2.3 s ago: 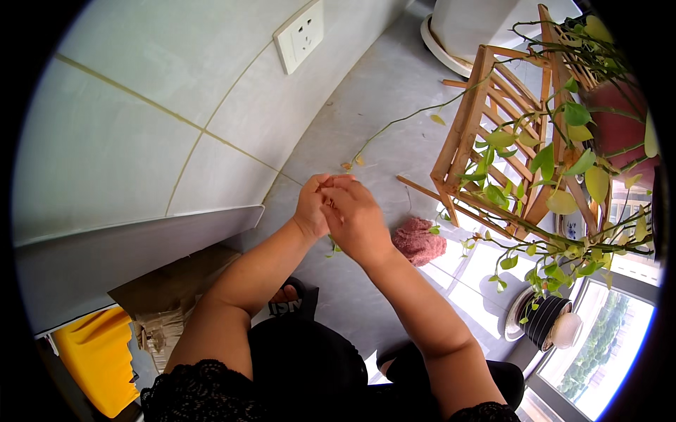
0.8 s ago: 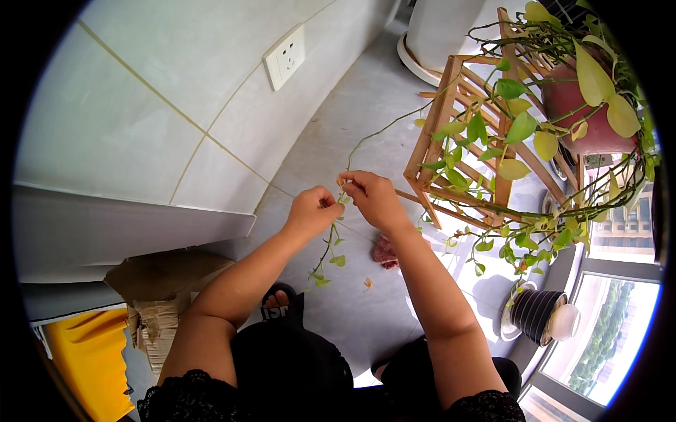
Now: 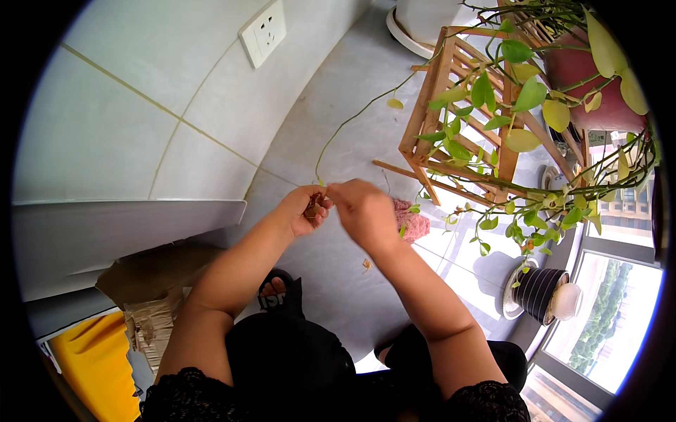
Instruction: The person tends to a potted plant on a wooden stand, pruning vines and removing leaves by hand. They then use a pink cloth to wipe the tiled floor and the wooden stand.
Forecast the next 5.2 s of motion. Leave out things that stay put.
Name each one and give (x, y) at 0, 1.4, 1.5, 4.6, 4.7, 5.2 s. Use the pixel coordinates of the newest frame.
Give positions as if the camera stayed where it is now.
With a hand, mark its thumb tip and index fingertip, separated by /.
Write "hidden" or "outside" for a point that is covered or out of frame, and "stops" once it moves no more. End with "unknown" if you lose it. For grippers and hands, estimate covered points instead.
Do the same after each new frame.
right hand: (340, 196)/(333, 191) (348, 276)/(344, 271) (356, 289)/(351, 282) unknown

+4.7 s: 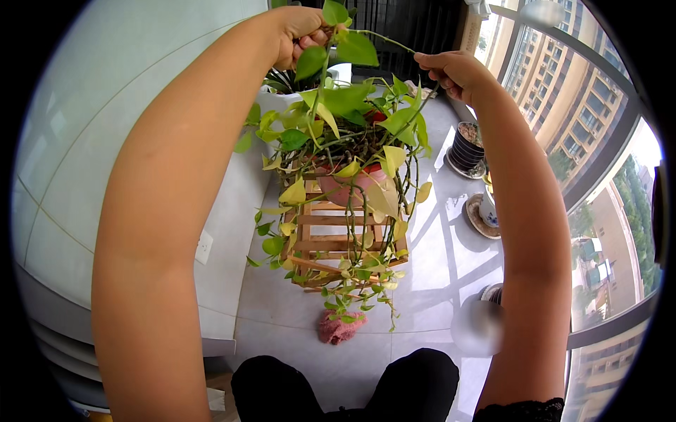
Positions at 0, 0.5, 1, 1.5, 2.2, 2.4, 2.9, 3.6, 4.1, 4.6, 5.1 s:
long pothos vine: (396, 42) (393, 78) (422, 111) (447, 300) (406, 302) (393, 268) (336, 218) (425, 294) (435, 191) (402, 189) (414, 215)
left hand: (331, 28)/(317, 34) (312, 27)/(287, 29) (260, 194)/(255, 182) (303, 311)/(299, 309) (326, 317)/(335, 290) (328, 302)/(334, 279) (326, 236)/(326, 221) (340, 294)/(341, 272) (344, 324)/(345, 307) (315, 338)/(316, 325) (324, 329)/(322, 318)
right hand: (413, 60)/(425, 73) (404, 85)/(411, 95) (432, 88)/(446, 105) (405, 298)/(407, 300) (397, 329)/(419, 321) (402, 287)/(421, 277) (429, 211)/(452, 197) (509, 288)/(501, 290) (452, 157)/(447, 154) (385, 134)/(384, 136) (435, 176)/(430, 181)

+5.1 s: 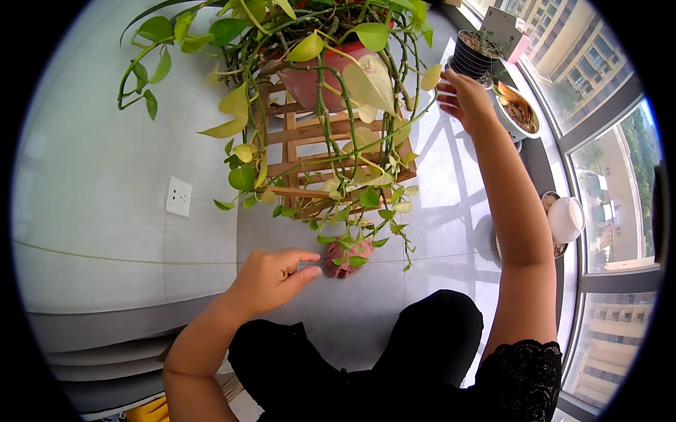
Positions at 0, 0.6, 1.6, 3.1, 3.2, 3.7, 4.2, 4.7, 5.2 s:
bunch of dried leaves: hidden hidden hidden (357, 288) (332, 282) (299, 266) (297, 282) (252, 262) (290, 270)
left hand: (318, 274)/(314, 260) (360, 294)/(353, 293) (429, 263)/(427, 266) (361, 249)/(376, 271) (334, 243)/(349, 264) (296, 230)/(311, 243) (298, 237)/(315, 250) (253, 207)/(258, 219) (294, 227)/(301, 237)
right hand: (444, 75)/(438, 82) (408, 230)/(391, 226) (427, 220)/(410, 231) (392, 240)/(375, 225) (372, 204)/(355, 189) (348, 193)/(331, 177) (347, 212)/(333, 195) (359, 270)/(353, 263) (388, 210)/(396, 208)

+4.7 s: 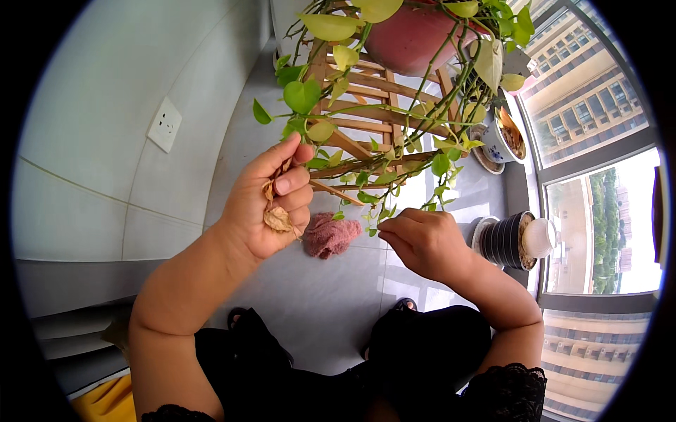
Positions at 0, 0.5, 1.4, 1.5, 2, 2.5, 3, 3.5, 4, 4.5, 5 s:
bunch of dried leaves: (277, 211) (298, 235) (309, 240) (310, 240) (315, 242) hidden hidden hidden hidden (296, 253) (203, 175)
leafy pothos vine: hidden (390, 201) (393, 234) (393, 234) (390, 211) (381, 213) (385, 214) (378, 211) (367, 235) (332, 240) (271, 168)
left hand: (295, 140)/(306, 152) (314, 184)/(318, 198) (367, 228)/(371, 221) (362, 223)/(363, 224) (330, 205)/(325, 216) (357, 202)/(354, 208) (347, 199)/(344, 215) (354, 186)/(353, 194) (365, 243)/(362, 243) (313, 218)/(313, 219) (224, 127)/(230, 119)
right hand: (389, 241)/(383, 233) (396, 191)/(403, 191) (387, 228)/(387, 222) (391, 224)/(391, 217) (389, 219)/(383, 208) (370, 211)/(365, 205) (373, 199)/(366, 200) (372, 204)/(365, 202) (381, 228)/(373, 222) (347, 254)/(331, 238) (292, 189)/(281, 190)

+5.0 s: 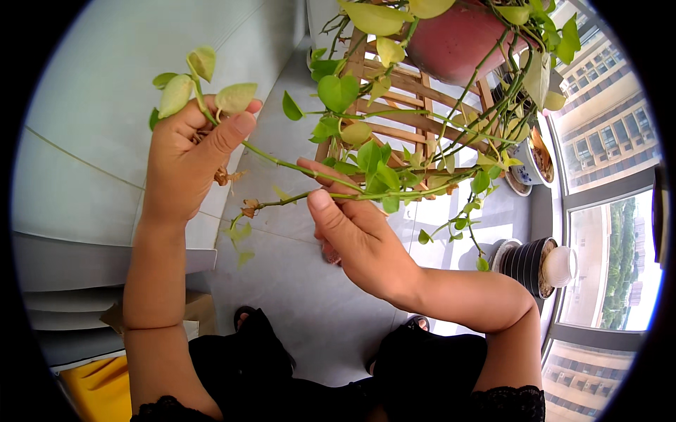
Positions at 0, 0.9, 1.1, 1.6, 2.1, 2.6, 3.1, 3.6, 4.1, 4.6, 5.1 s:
bunch of dried leaves: (220, 169) (290, 45) (288, 53) (281, 73) (275, 94) (266, 95) outside hidden hidden hidden hidden
leafy pothos vine: (296, 169) (333, 48) (336, 41) (323, 58) (308, 53) outside outside (566, 125) (529, 97) (530, 138) (530, 138)
left hand: (246, 118)/(255, 112) outside/(315, 3) (287, 47)/(300, 60) (307, 53)/(323, 57) (286, 33)/(295, 43) (293, 24)/(295, 29) (480, 0)/outside (556, 104)/(552, 94) (497, 105)/(500, 87) (597, 149)/(595, 130) (414, 299)/(407, 285)
right hand: (317, 195)/(304, 193) (392, 38)/(356, 34) (394, 41)/(359, 40) (321, 60)/(301, 66) (296, 112)/(287, 106) outside (564, 56)/(559, 53) (565, 144)/(560, 146) (519, 120)/(513, 127) (513, 137)/(506, 137) (482, 186)/(477, 186)

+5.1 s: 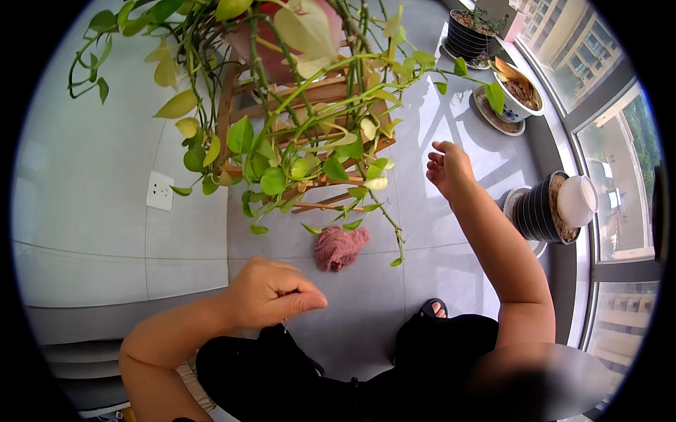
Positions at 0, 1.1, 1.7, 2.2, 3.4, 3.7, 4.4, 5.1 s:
pink cloth: (340, 247) (340, 247) (339, 247) (320, 250) (342, 264) (355, 266) (530, 265) outside
bunch of dried leaves: hidden (285, 261) (286, 265) (282, 271) hidden hidden hidden outside
left hand: (321, 299)/(318, 286) (286, 233)/(293, 251) (287, 244)/(293, 259) (281, 244)/(283, 261) (128, 157)/(141, 167) (109, 109)/(121, 118) (151, 61)/(150, 65) outside
right hand: (437, 149)/(433, 151) (382, 236)/(375, 221) (367, 239)/(369, 237) (318, 249)/(312, 234) (349, 309)/(358, 256) (365, 318)/(372, 266) (552, 281)/(568, 255) outside

